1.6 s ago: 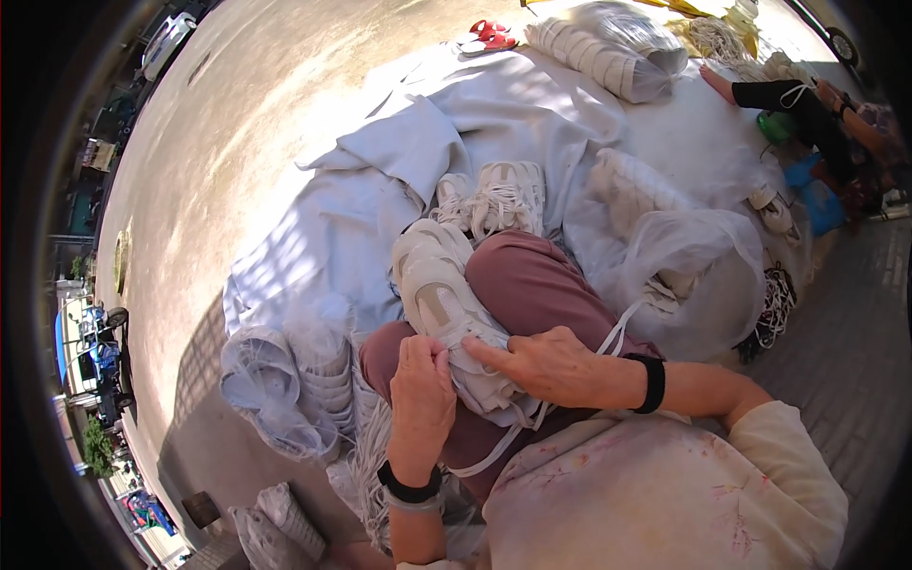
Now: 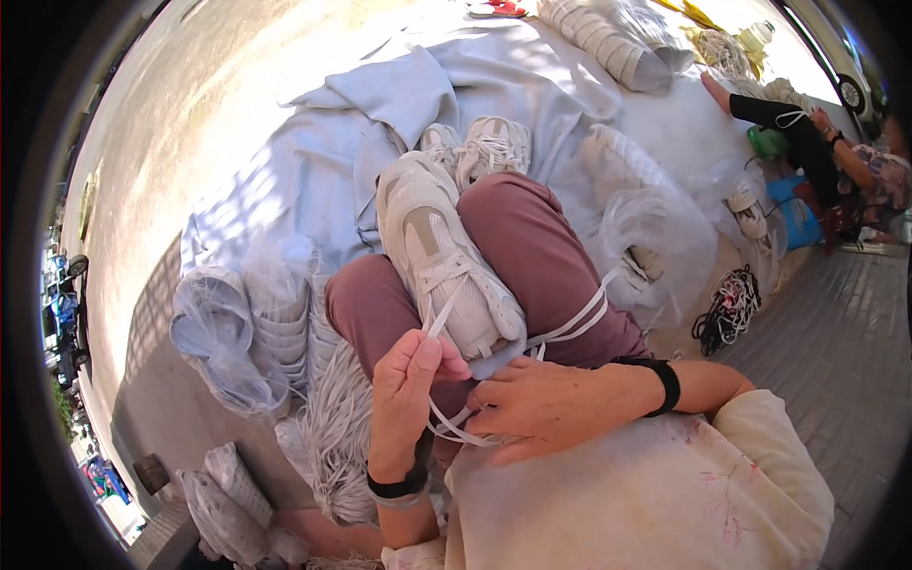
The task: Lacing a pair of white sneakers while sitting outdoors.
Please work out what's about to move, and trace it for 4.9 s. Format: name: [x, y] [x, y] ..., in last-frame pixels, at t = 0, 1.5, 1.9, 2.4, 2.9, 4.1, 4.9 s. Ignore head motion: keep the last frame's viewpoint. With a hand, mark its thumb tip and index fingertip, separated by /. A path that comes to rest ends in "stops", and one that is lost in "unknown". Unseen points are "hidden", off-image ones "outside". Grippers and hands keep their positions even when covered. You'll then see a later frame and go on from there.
flat white shoelace: [445, 311] [459, 286] [457, 275] [458, 295] [458, 286] [457, 286] [450, 283]
left hand: [437, 340]/[456, 353] [229, 550]/[227, 543] [301, 391]/[299, 367] [420, 315]/[408, 332] [404, 318]/[401, 325] [416, 338]/[412, 328] [405, 316]/[406, 315]
right hand: [497, 439]/[478, 417] [668, 156]/[657, 152] [536, 248]/[522, 227] [503, 304]/[510, 301] [527, 269]/[525, 263] [540, 278]/[537, 274] [513, 269]/[508, 264]

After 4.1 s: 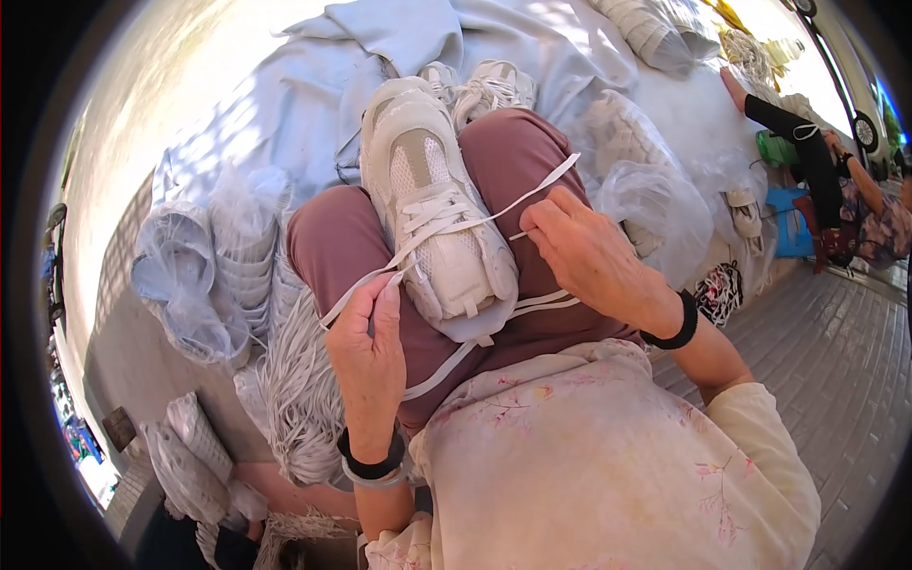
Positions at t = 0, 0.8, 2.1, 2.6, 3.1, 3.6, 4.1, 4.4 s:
white sneaker upper: [442, 228] [443, 225] [439, 220] [439, 223] [431, 218] [431, 204] [442, 218] [442, 218]
flat white shoelace: [445, 231] [437, 226] [440, 220] [437, 219] [426, 221] [430, 219] [434, 224] [473, 269]
left hand: [391, 288]/[388, 276] [381, 261]/[382, 260] [424, 289]/[385, 244] [400, 280]/[394, 244] [423, 274]/[396, 241] [400, 269]/[395, 243] [400, 300]/[391, 295] [461, 249]/[521, 273]
right hand: [540, 235]/[537, 229] [512, 219]/[508, 213] [486, 266]/[489, 211] [496, 246]/[484, 220] [468, 281]/[465, 265] [427, 265]/[425, 248] [490, 347]/[505, 340] outside/[593, 562]

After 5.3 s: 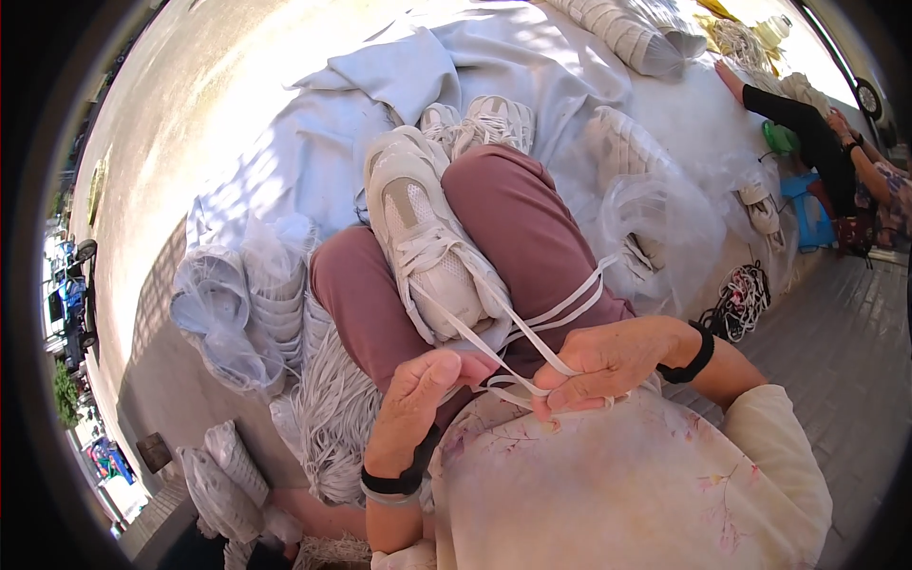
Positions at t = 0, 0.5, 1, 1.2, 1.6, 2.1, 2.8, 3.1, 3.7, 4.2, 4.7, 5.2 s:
flat white shoelace: [477, 328] [451, 311] [430, 263] [426, 264] [433, 255] [458, 312] [452, 294] [433, 291] [448, 269] stops
left hand: [461, 364]/[491, 358] [450, 335]/[476, 353] [528, 351]/[527, 347] [539, 361]/[540, 363] [539, 375]/[539, 390] [534, 402]/[533, 407] [440, 324]/[468, 327] [383, 339]/[417, 362] [206, 475]/[208, 464] [194, 486]/[194, 470] [394, 287]/[392, 291] [385, 289]/[380, 290]
right hand: [542, 412]/[545, 425] [511, 358]/[509, 344] [448, 298]/[434, 273] [442, 305]/[427, 285] [444, 312]/[432, 280] [498, 339]/[488, 313] [473, 399]/[465, 393] [490, 360]/[474, 339] [622, 154]/[613, 154] [580, 188]/[580, 188] [549, 210]/[549, 196] [553, 264]/[545, 253]

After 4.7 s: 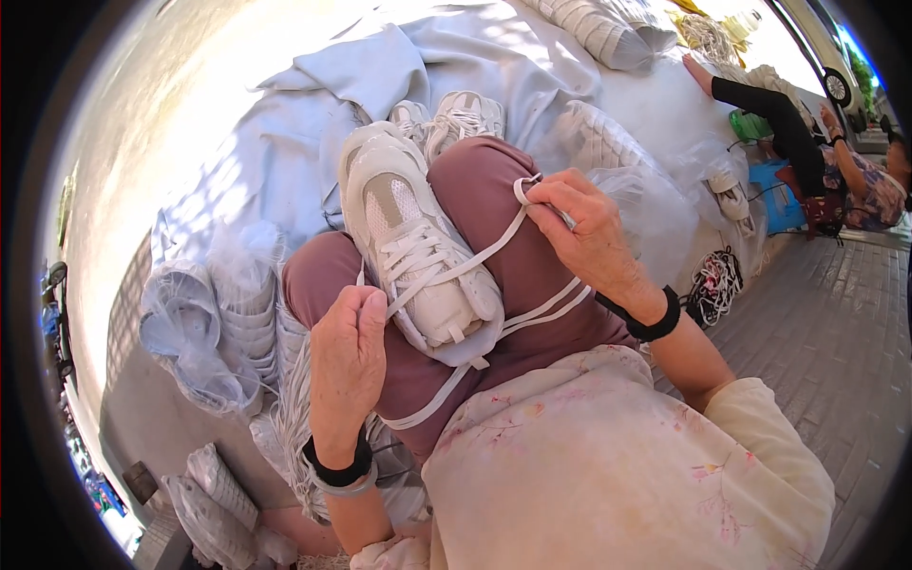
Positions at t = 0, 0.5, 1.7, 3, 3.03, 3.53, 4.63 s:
flat white shoelace: [435, 278] [434, 281] [425, 283] [422, 287] [423, 286] [417, 282] [416, 277]
left hand: [379, 296]/[376, 301] [368, 299]/[362, 300] [381, 340]/[385, 339] [378, 302]/[375, 304] [380, 301]/[376, 304] [387, 310]/[375, 302] [387, 316]/[387, 288]
right hand: [537, 207]/[537, 193] [542, 261]/[533, 251] [500, 283]/[504, 277] [479, 265]/[486, 265] [479, 268]/[488, 269] [484, 260]/[488, 251] [464, 302]/[460, 260]

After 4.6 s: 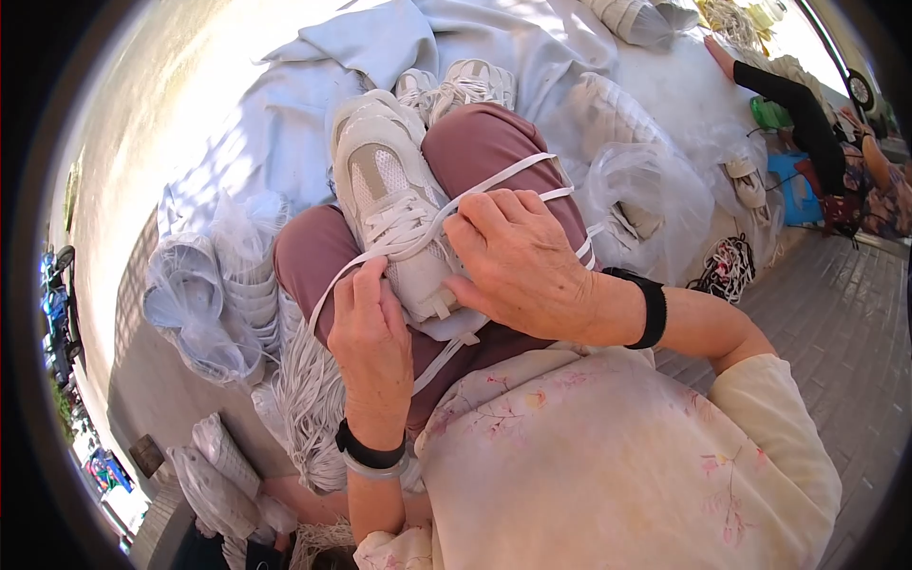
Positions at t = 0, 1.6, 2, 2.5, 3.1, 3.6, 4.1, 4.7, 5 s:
left hand: [379, 287]/[379, 258] [409, 302]/[401, 291] [427, 323]/[421, 315] [393, 287]/[391, 280] [400, 274]/[399, 274] [394, 287]/[393, 276] [398, 277]/[391, 276] [481, 300]/[478, 289] [686, 416]/[694, 404]
right hand: [459, 274]/[455, 231] [468, 387]/[469, 378] [506, 348]/[505, 341] [451, 270]/[445, 261] [438, 268]/[437, 253] [439, 268]/[442, 256] [451, 272]/[452, 261] [513, 233]/[501, 233] [554, 191]/[530, 182]

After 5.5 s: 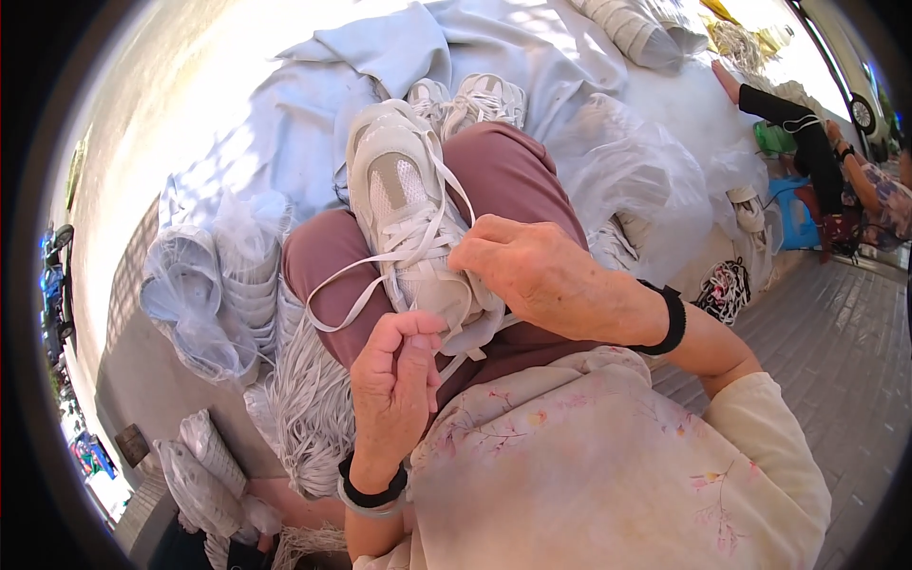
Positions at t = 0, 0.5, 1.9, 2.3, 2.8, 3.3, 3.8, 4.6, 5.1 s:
flat white shoelace: [425, 251] [419, 246] [417, 244] [414, 248] [408, 271] [423, 267] [431, 267] [429, 264] [423, 264]
left hand: [426, 334]/[433, 326] [407, 280]/[399, 279] [407, 282]/[402, 272] [406, 288]/[396, 291] [193, 419]/[206, 432] [177, 480]/[171, 474] [181, 465]/[183, 460] [389, 297]/[379, 283] [392, 299]/[384, 291]
right hand: [485, 277]/[461, 264] [462, 266]/[454, 256] [456, 288]/[434, 268] [460, 295]/[440, 277] [420, 396]/[434, 380] [749, 137]/[739, 159] [551, 204]/[547, 199] [467, 280]/[476, 266] [456, 254]/[448, 246]

